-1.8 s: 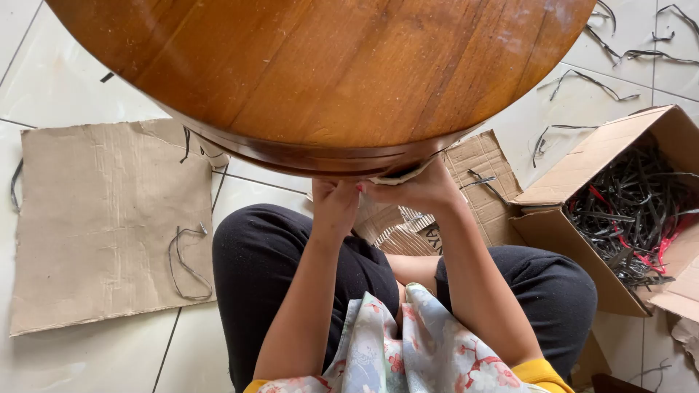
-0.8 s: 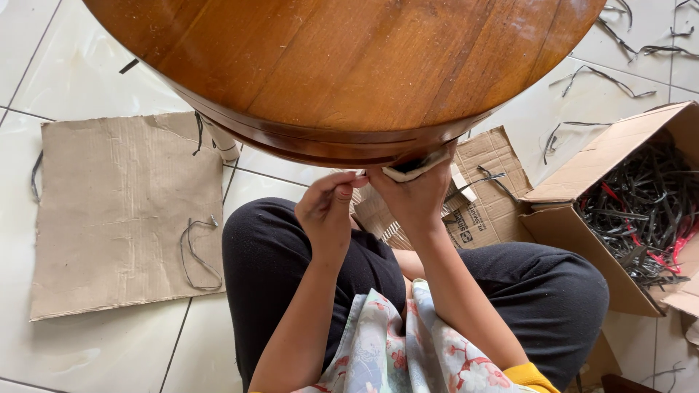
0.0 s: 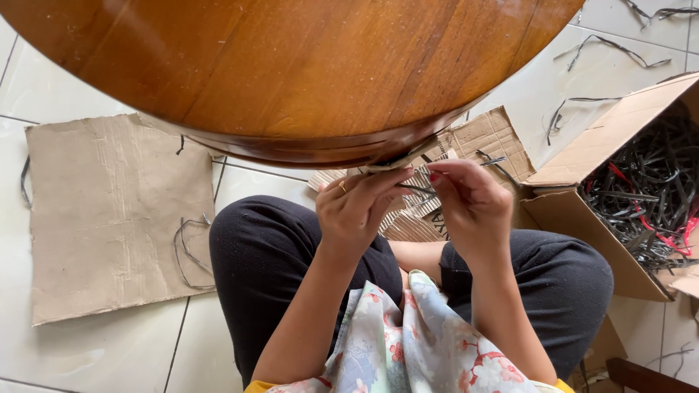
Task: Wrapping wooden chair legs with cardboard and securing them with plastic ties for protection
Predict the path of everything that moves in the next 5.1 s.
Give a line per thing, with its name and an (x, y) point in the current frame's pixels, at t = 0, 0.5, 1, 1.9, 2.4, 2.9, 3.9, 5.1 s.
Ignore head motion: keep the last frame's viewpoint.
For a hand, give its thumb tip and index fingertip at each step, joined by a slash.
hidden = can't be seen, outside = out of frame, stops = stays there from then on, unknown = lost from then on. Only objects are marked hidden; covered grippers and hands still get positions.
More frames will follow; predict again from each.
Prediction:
brown cardboard leg wrap: (391, 171) (387, 172) (382, 171) (384, 174) (361, 180) stops
black plastic tie: (416, 189) (412, 192) (400, 197) (389, 183) (381, 200) (375, 190) (366, 181) (372, 181)
left hand: (409, 183)/(409, 171) (402, 180)/(409, 186) (398, 182)/(413, 183) (368, 180)/(377, 176) (386, 223)/(382, 207) (348, 180)/(362, 197) (335, 183)/(355, 203) (362, 192)/(370, 195)
right hand: (435, 174)/(429, 167) (417, 219)/(414, 219) (415, 197)/(421, 187) (409, 197)/(385, 190) (405, 193)/(390, 199) (398, 200)/(395, 209) (420, 181)/(414, 195) (381, 194)/(368, 193)

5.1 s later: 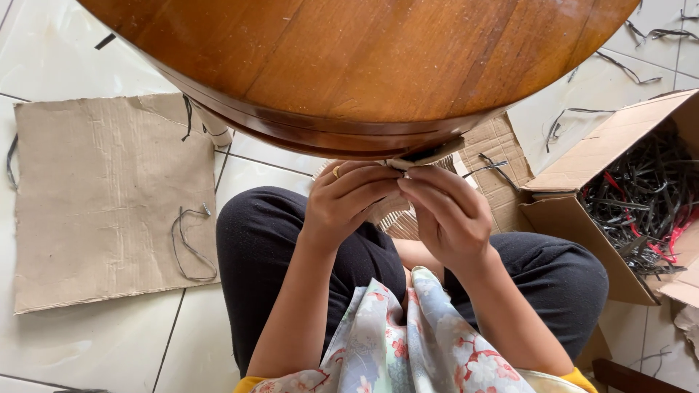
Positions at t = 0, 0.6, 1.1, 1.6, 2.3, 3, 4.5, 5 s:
black plastic tie: (402, 174) (390, 178) (399, 172) (392, 169) (392, 173) (391, 171) (435, 131) (435, 131)
black plastic tie: (479, 169) (479, 169) (479, 169) (479, 169) (479, 169) (479, 169) (479, 169) (457, 181)
left hand: (390, 184)/(397, 188) (391, 179)/(393, 173) (389, 173)/(391, 164) (390, 182)/(375, 185) (389, 189)/(344, 132) (387, 185)/(347, 167) unknown
right hand: (410, 187)/(398, 185) (415, 179)/(403, 192) (412, 182)/(395, 189) (414, 172)/(403, 180) (402, 177)/(401, 181) (396, 180)/(392, 183) (461, 201)/(458, 191) (450, 188)/(460, 187)

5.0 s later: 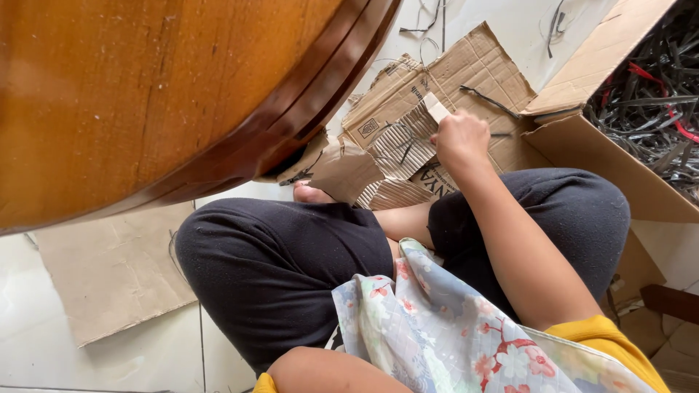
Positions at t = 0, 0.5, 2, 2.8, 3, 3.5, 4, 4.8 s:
brown cardboard leg wrap: (330, 169) (330, 169) (362, 133) (361, 118) (354, 113) (348, 112) stops
black plastic tie: (425, 136) (386, 127) (393, 100) (410, 105) (403, 102) (373, 112) (354, 125) hidden
right hand: (433, 138)/(445, 133) (407, 136)/(398, 128) (388, 150)/(397, 113) (398, 158)/(421, 111) (429, 109)/(422, 93) (376, 102)/(373, 102) (344, 134)/(368, 128) (339, 129)/(365, 121)

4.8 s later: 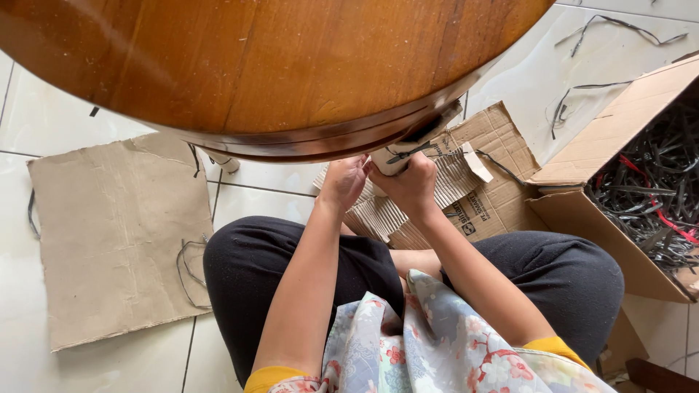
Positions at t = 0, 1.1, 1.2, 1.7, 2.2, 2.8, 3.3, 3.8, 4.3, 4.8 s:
left hand: (370, 152)/(368, 143) (395, 183)/(396, 181) (394, 181)/(396, 180) (394, 178)/(401, 177) (399, 178)/(406, 177) (412, 179)/(410, 179) (399, 179)/(397, 181) (399, 191)/(401, 188) (407, 190)/(408, 190) (406, 191)/(407, 192)
right hand: (375, 168)/(400, 164) (417, 170)/(412, 165) (422, 170)/(414, 168) (431, 187)/(422, 187) (413, 199)/(411, 198) (410, 192)/(409, 183) (413, 184)/(413, 187) (394, 181)/(399, 178) (406, 187)/(402, 174) (403, 183)/(407, 175)

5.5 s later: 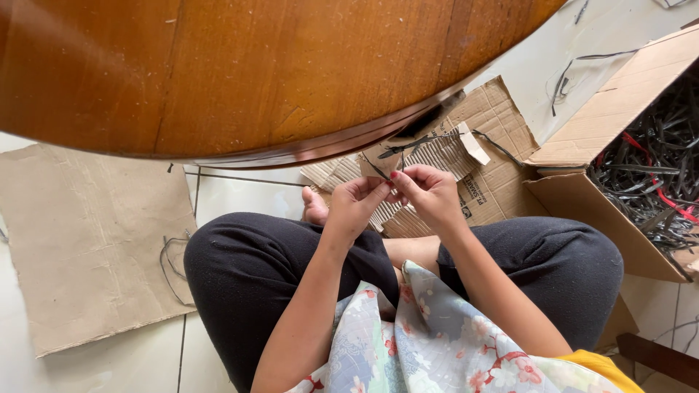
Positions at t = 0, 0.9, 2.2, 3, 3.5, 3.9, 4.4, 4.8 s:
black plastic tie: (390, 179) (378, 166) (376, 161) (380, 166) (382, 164) (381, 166) (387, 167) (385, 171)
left hand: (395, 186)/(396, 186) (350, 159)/(360, 173) (350, 165)/(345, 163) (373, 162)/(379, 169) (371, 166)/(373, 165) (366, 163)/(363, 156) (381, 175)/(380, 166) (385, 176)/(379, 167)
right hand: (395, 177)/(393, 181) (403, 181)/(404, 196) (394, 169)/(400, 182) (392, 173)/(400, 183) (395, 179)/(404, 191) (396, 173)/(406, 188) (396, 177)/(405, 190) (384, 191)/(390, 202)

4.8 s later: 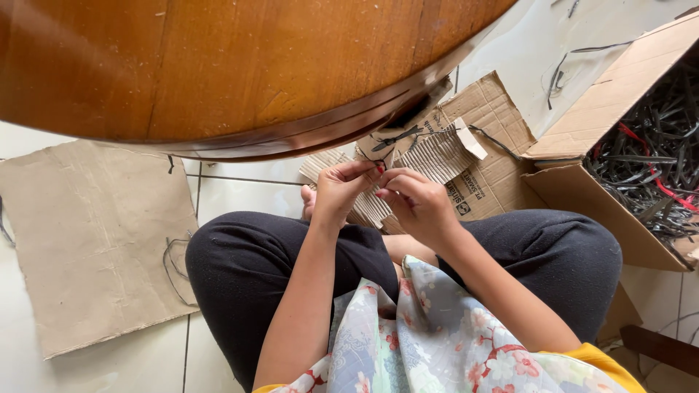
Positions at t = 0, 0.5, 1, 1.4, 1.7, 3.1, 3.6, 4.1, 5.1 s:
left hand: (382, 173)/(376, 163) (385, 176)/(378, 165) (385, 179)/(379, 165) (375, 171)/(376, 165) (377, 167)/(375, 163) (376, 172)/(370, 164) (375, 172)/(381, 166) (375, 173)/(373, 169) (365, 166)/(366, 159)
right hand: (380, 186)/(387, 196) (370, 203)/(376, 207) (386, 169)/(387, 160) (381, 173)/(382, 164) (380, 175)/(382, 170) (380, 165)/(389, 155) (381, 166)/(387, 154) (381, 168)/(387, 152) (399, 147)/(408, 149)

